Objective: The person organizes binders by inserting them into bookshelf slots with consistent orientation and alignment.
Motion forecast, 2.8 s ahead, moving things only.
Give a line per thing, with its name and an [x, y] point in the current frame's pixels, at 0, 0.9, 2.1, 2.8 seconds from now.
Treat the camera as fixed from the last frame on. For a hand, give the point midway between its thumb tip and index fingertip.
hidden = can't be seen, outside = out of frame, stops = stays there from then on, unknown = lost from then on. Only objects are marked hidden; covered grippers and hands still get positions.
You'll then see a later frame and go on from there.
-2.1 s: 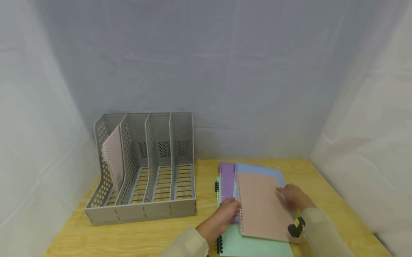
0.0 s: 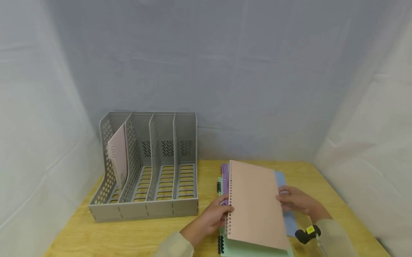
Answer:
peach spiral notebook: [255, 204] [241, 206] [217, 205] [200, 204]
left hand: [227, 199] [216, 202] [192, 198] [176, 196]
right hand: [269, 194] [258, 193] [238, 192] [223, 193]

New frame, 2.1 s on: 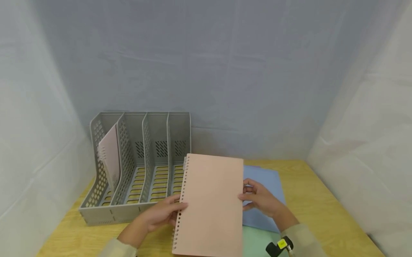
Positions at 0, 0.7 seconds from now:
peach spiral notebook: [211, 205] [194, 205]
left hand: [186, 199] [170, 197]
right hand: [233, 191] [218, 193]

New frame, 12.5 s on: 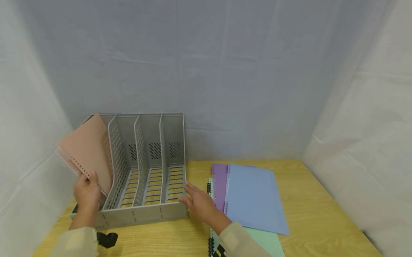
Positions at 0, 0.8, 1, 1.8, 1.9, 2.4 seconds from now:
left hand: [92, 169] [95, 175] [93, 176] [79, 184] [78, 184] unknown

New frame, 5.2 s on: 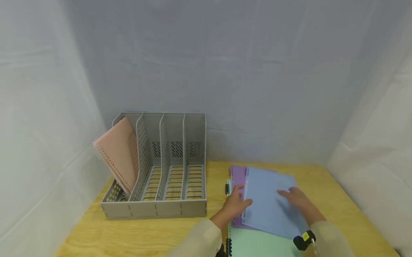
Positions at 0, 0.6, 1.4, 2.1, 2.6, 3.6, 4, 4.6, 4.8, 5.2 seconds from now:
light blue spiral notebook: [272, 202] [271, 202] [269, 203] [269, 201] [270, 199] [254, 199] [241, 198] [226, 201] [222, 201] [216, 201]
left hand: [242, 190] [240, 188] [240, 192] [240, 193] [240, 191] [221, 191] [207, 195] [193, 198] [189, 198] [185, 199]
right hand: [277, 187] [285, 187] [285, 191] [289, 189] [288, 187] [276, 180] [264, 180] [252, 183] [248, 183] [242, 182]

